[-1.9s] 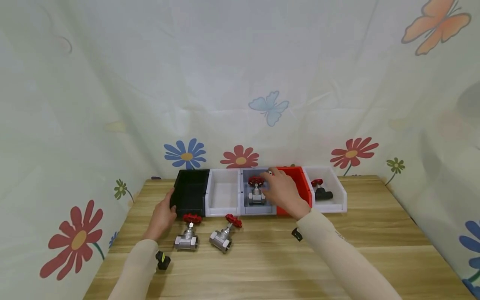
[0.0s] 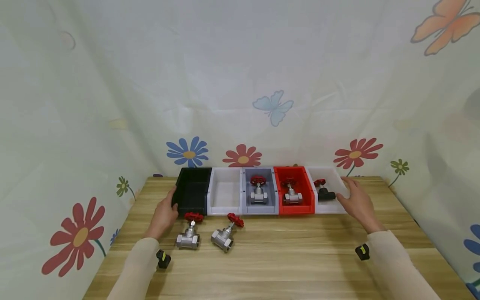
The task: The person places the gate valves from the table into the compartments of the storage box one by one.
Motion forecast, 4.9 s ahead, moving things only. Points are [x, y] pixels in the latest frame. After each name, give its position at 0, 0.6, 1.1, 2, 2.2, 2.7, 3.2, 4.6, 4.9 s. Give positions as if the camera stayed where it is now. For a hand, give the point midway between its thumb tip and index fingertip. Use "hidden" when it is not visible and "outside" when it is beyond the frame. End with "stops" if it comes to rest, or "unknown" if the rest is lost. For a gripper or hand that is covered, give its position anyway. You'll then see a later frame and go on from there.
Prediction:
left hand: [173, 194] [173, 194] [173, 194] [173, 193] [172, 193] [181, 189] [198, 196] [226, 235] [226, 238]

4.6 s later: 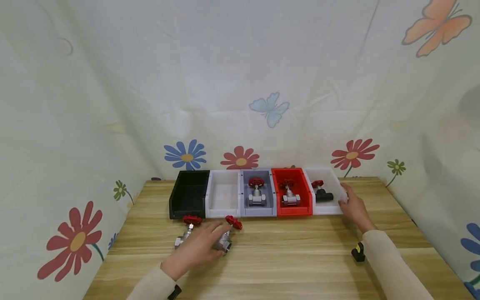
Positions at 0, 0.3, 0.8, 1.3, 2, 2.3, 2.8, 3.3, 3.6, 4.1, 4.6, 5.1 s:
silver gate valve with red handwheel: [227, 234] [227, 234] [227, 234] [227, 234] [227, 234] [227, 235] [226, 236] [224, 228] [221, 220] [218, 209] [220, 200] [222, 193]
left hand: [224, 238] [225, 241] [226, 244] [227, 245] [225, 245] [224, 246] [224, 247] [222, 238] [220, 231] [217, 221] [220, 212] [223, 205]

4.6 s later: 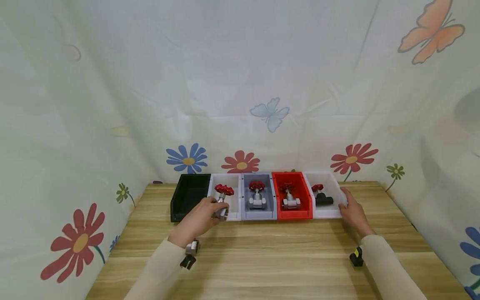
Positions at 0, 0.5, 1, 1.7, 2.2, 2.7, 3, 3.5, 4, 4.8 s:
silver gate valve with red handwheel: [221, 203] [222, 196] [225, 192] [227, 191] [226, 193] [227, 195] stops
left hand: [221, 214] [224, 207] [226, 202] [229, 200] stops

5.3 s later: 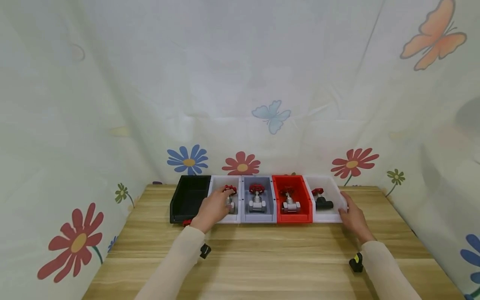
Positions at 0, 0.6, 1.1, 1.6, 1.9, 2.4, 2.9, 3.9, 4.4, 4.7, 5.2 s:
silver gate valve with red handwheel: [187, 224] [187, 224] [187, 224] [187, 224] [187, 224] [187, 224] [187, 224] [195, 233] stops
left hand: [229, 197] [226, 196] [217, 199] [206, 214] [202, 220] [197, 229] [193, 237] [195, 247] stops

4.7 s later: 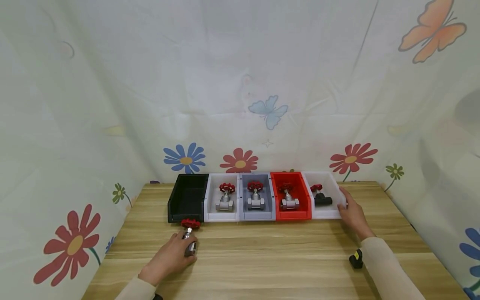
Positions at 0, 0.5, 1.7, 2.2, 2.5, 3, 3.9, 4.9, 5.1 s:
silver gate valve with red handwheel: [187, 238] [187, 238] [185, 239] [185, 233] [183, 227] [183, 216] [184, 198] [189, 191] [190, 190]
left hand: [194, 248] [193, 248] [191, 251] [189, 243] [189, 237] [188, 226] [189, 208] [191, 200] [192, 198]

